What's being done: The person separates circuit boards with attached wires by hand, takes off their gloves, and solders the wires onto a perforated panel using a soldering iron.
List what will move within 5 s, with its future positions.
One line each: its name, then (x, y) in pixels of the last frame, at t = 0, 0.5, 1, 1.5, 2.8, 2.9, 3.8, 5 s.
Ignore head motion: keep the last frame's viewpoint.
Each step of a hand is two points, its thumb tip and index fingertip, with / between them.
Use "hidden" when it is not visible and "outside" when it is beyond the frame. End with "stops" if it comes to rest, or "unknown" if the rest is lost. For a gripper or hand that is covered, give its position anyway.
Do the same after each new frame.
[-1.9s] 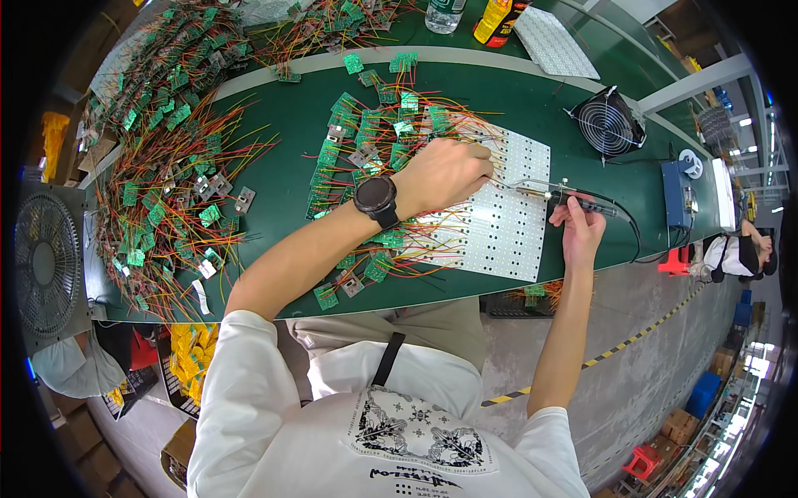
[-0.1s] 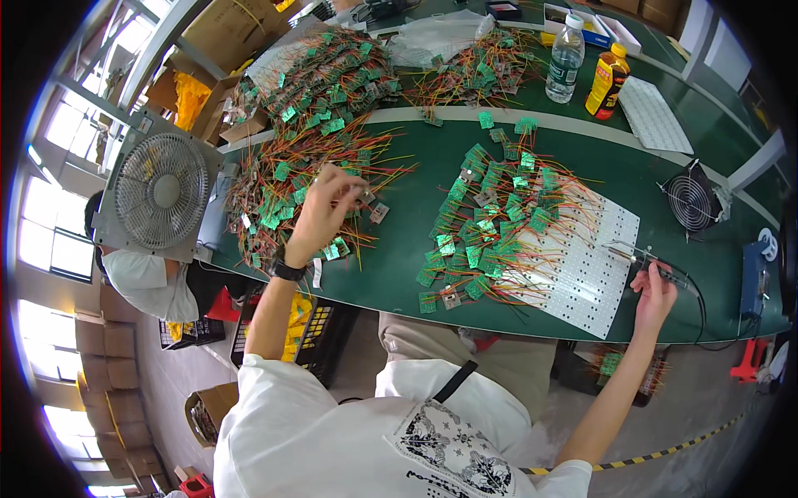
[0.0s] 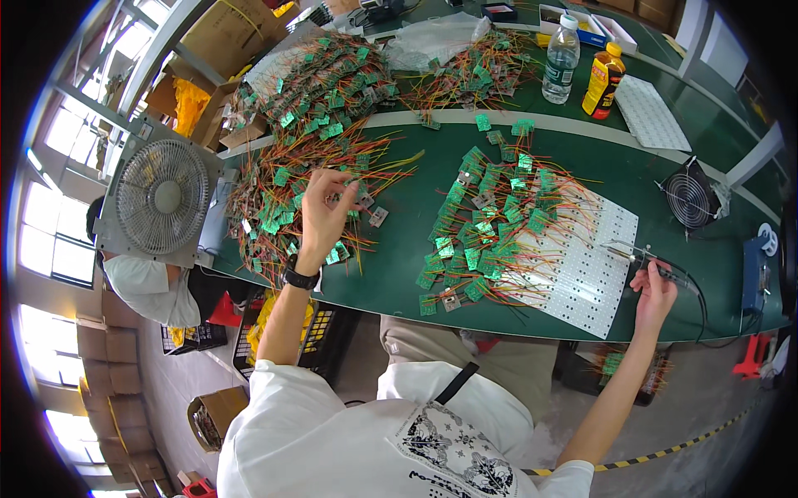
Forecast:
small green circuit board with wires: (364, 199) (417, 234) (556, 253) hidden hidden hidden hidden hidden
left hand: (353, 185)/(354, 176) (420, 215)/(422, 219) (581, 233)/(581, 233) (580, 255)/(576, 250) (587, 248)/(584, 241) stops

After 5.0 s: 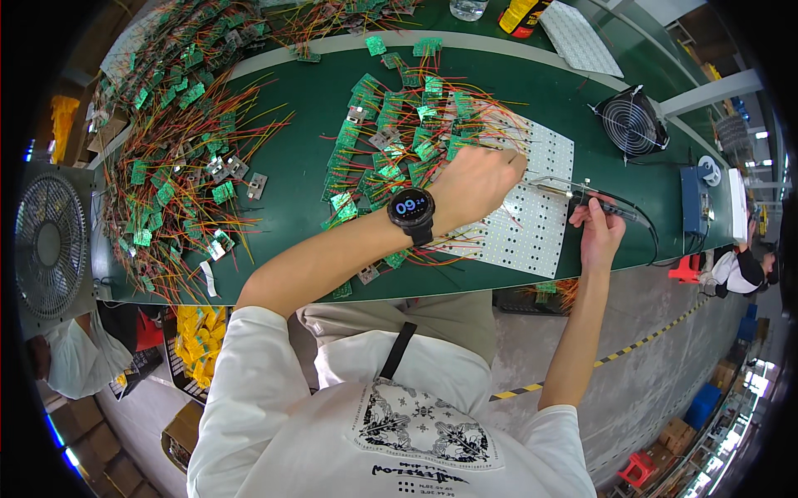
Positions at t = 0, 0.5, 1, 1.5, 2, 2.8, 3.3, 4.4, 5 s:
left hand: (517, 177)/(508, 171) (515, 231)/(510, 208) (495, 243)/(496, 218) (493, 244)/(493, 225) (537, 193)/(529, 174) (521, 202)/(517, 192) (508, 187)/(505, 182) (507, 183)/(502, 176) (505, 182)/(500, 176)

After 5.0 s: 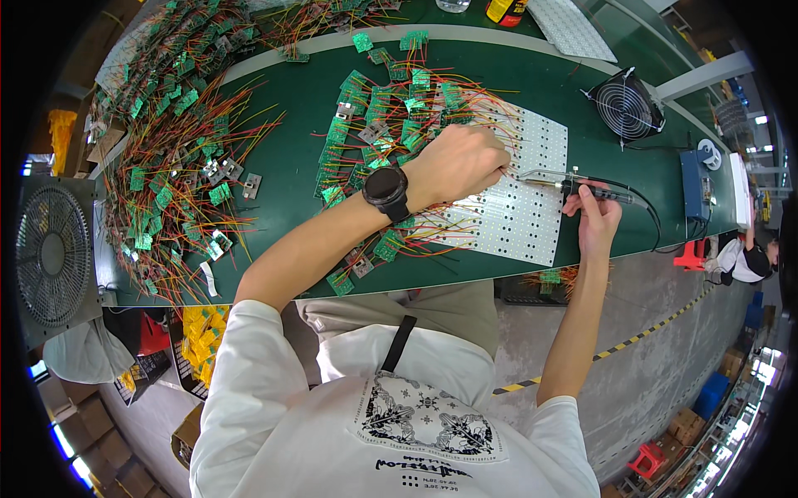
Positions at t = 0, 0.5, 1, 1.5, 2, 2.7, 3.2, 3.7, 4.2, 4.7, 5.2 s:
soldering iron: (583, 189) (589, 186) (587, 183) (586, 184) (587, 181) (586, 175) (586, 176) (587, 176) (587, 178) (590, 180) (597, 180)
small green circuit board with wires: (251, 186) (251, 186) (251, 186) (249, 181) (265, 202) (232, 159) (247, 165) (269, 171) (279, 180) (278, 192) (270, 195)
small green circuit board with wires: hidden hidden hidden hidden hidden hidden hidden (218, 151) (239, 174) (235, 170) (455, 201)
left hand: (497, 171)/(492, 165) (497, 170)/(492, 164) (508, 197)/(517, 160) (261, 171)/(238, 171) (247, 198)/(258, 181) (246, 151)/(229, 131) (250, 170)/(236, 159) (198, 155)/(214, 142) (225, 167)/(241, 156) (226, 148)/(233, 135) (494, 155)/(493, 157)
right hand: (583, 188)/(579, 179) (591, 186)/(587, 177) (591, 183)/(586, 175) (587, 182)/(582, 173) (586, 178)/(580, 170) (585, 171)/(579, 166) (586, 172)/(578, 168) (586, 173)/(578, 169) (587, 173)/(581, 168) (589, 175)/(583, 171) (596, 177)/(590, 174)

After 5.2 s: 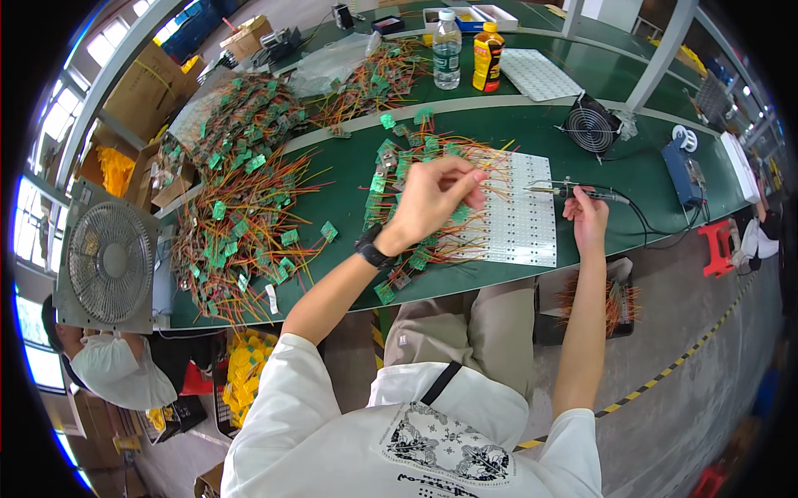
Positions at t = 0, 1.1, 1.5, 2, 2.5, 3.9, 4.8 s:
soldering iron: (580, 192) (577, 196) (571, 199) (570, 204) (570, 205) (576, 201) (583, 206)
left hand: (477, 176)/(479, 180) (509, 208)/(508, 206) (496, 210)/(495, 207) (495, 208)/(495, 205) (495, 208)/(495, 207) (504, 217)/(500, 206) (500, 213)/(499, 206)
right hand: (577, 189)/(573, 189) (576, 193)/(573, 190) (568, 197)/(565, 193) (569, 202)/(566, 199) (569, 203)/(566, 200) (577, 197)/(572, 193) (583, 200)/(582, 197)

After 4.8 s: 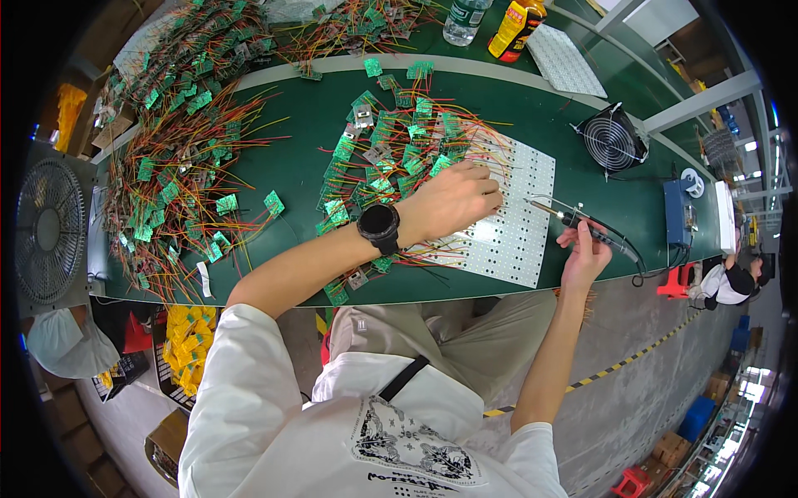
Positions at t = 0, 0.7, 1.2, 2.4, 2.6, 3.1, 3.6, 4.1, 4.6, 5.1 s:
small green circuit board with wires: (273, 203) (273, 203) (273, 203) (273, 203) (263, 196) (240, 180) (257, 222) (365, 209) hidden hidden
left hand: (490, 212)/(490, 203) (489, 208)/(487, 200) (489, 209)/(488, 200) (445, 223)/(452, 203) (288, 201)/(307, 188) (257, 186)/(252, 175) (260, 204)/(253, 202) (407, 199)/(403, 197) (469, 217)/(469, 211) (486, 215)/(483, 210)
right hand: (584, 221)/(582, 215) (567, 226)/(564, 217) (566, 226)/(563, 218) (591, 222)/(589, 215) (582, 220)/(580, 213) stops

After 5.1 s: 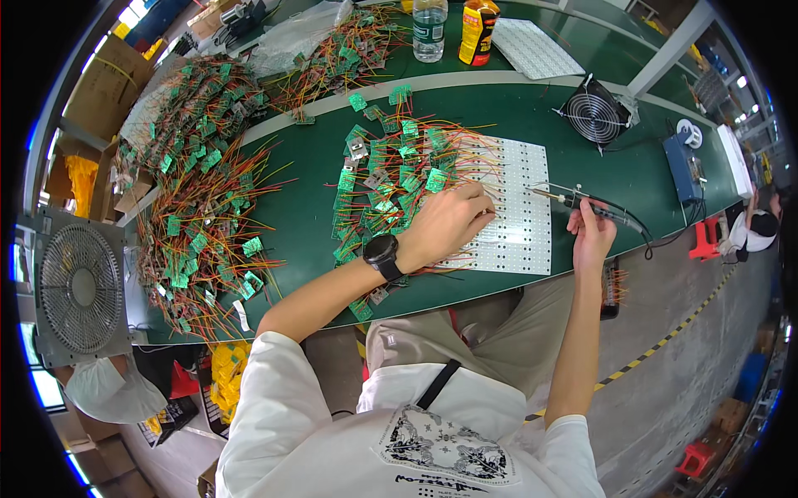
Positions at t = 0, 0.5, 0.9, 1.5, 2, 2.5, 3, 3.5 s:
soldering iron: (583, 204) (574, 215) (570, 218) (569, 217) (573, 216) (576, 214) (580, 215) hidden
left hand: (488, 217)/(484, 213) (490, 217)/(485, 214) (488, 216)/(483, 213) (488, 214)/(482, 212) (487, 214)/(482, 211) (494, 251)/(491, 235) (497, 237)/(494, 228) (494, 230)/(494, 220)
right hand: (584, 202)/(582, 197) (574, 214)/(572, 205) (570, 217)/(566, 207) (569, 216)/(566, 207) (573, 214)/(570, 205) (578, 213)/(574, 205) (582, 213)/(577, 204) unknown

